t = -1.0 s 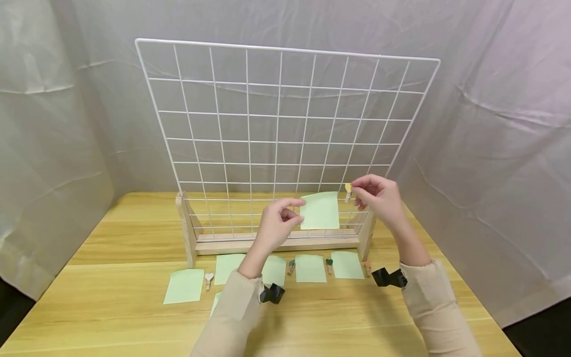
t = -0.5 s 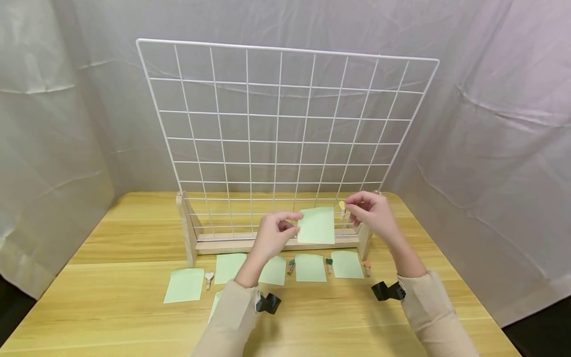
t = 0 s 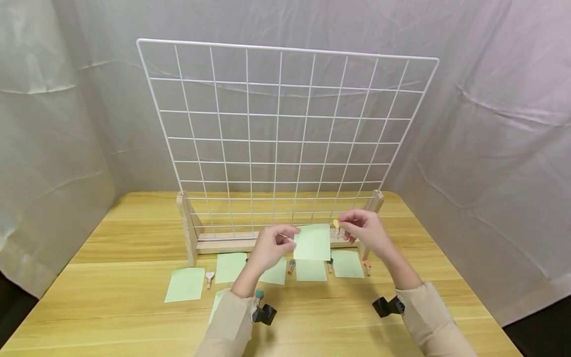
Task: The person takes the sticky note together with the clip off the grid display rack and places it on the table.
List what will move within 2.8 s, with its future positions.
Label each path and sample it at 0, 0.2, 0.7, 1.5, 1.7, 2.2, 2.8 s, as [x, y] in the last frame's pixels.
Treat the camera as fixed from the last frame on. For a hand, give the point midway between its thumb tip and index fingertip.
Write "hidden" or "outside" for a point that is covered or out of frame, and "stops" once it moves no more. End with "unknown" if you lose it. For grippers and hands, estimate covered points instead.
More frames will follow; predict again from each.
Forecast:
light green sticky note: [313, 243] [310, 248] [305, 266] [300, 290] [299, 293] [301, 298] [300, 305]
wooden clip with yellow heart: [336, 228] [335, 234] [330, 255] [325, 282] [326, 285] [325, 291] [325, 297]
left hand: [299, 238] [298, 243] [293, 259] [291, 278] [290, 282] [288, 291] [285, 300]
right hand: [341, 224] [339, 231] [333, 250] [329, 274] [329, 276] [328, 285] [328, 290]

